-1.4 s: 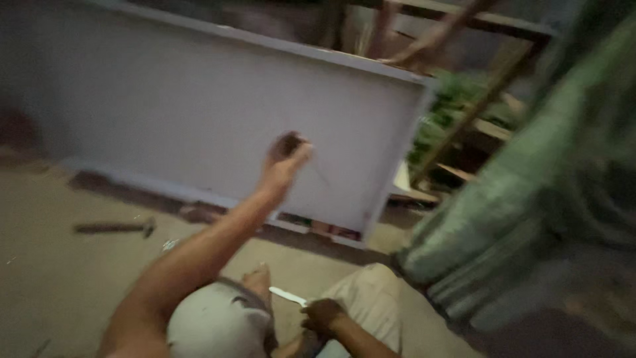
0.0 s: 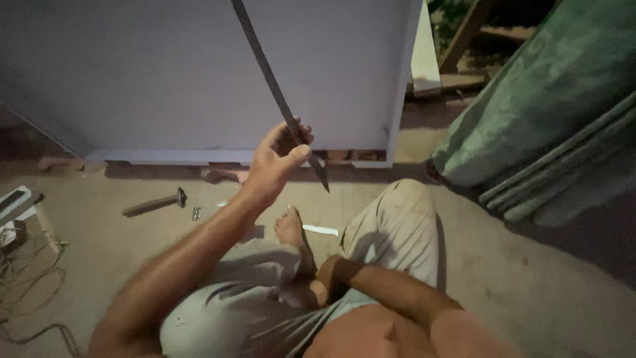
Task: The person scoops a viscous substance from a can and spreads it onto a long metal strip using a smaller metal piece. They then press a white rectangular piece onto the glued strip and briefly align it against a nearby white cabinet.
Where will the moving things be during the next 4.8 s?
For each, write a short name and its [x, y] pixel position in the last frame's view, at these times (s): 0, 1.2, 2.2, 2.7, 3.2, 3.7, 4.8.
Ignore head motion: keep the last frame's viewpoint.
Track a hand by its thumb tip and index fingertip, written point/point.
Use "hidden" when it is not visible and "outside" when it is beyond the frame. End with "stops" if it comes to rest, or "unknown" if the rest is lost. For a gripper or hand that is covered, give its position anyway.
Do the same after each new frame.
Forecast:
long dark metal strip: [272, 85] [286, 128] [275, 145] [290, 131] [281, 127] [287, 138] [290, 139]
left hand: [308, 150]/[302, 125] [305, 161]/[293, 130] [259, 168]/[297, 138] [281, 184]/[318, 174] [270, 189]/[317, 175] [271, 191]/[318, 176] [274, 192]/[320, 179]
right hand: [290, 299]/[300, 294] [299, 297]/[306, 293] [301, 286]/[307, 280] [315, 201]/[338, 207] [315, 199]/[341, 208] [316, 194]/[344, 204] [326, 198]/[346, 198]

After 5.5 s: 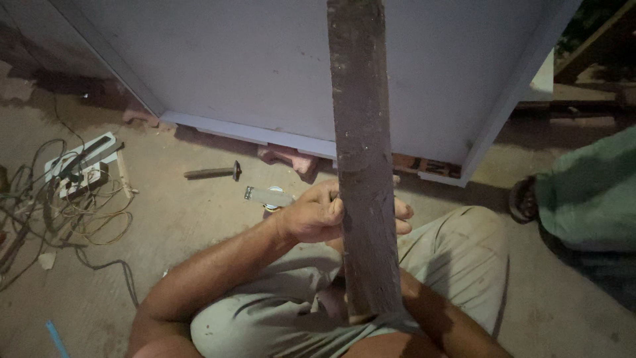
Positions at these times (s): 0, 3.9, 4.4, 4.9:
right hand: [367, 226]/[382, 209] [355, 288]/[351, 269] [356, 291]/[352, 272] [352, 280]/[347, 263]

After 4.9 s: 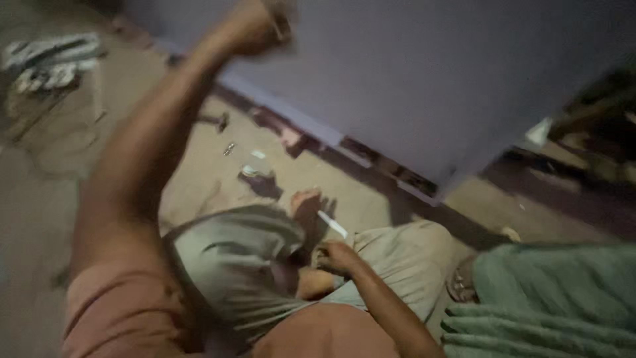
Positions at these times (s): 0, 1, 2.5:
left hand: [294, 81]/[295, 56] [278, 211]/[291, 192] [265, 110]/[261, 106]
right hand: [309, 261]/[309, 244] [350, 206]/[357, 190] unknown

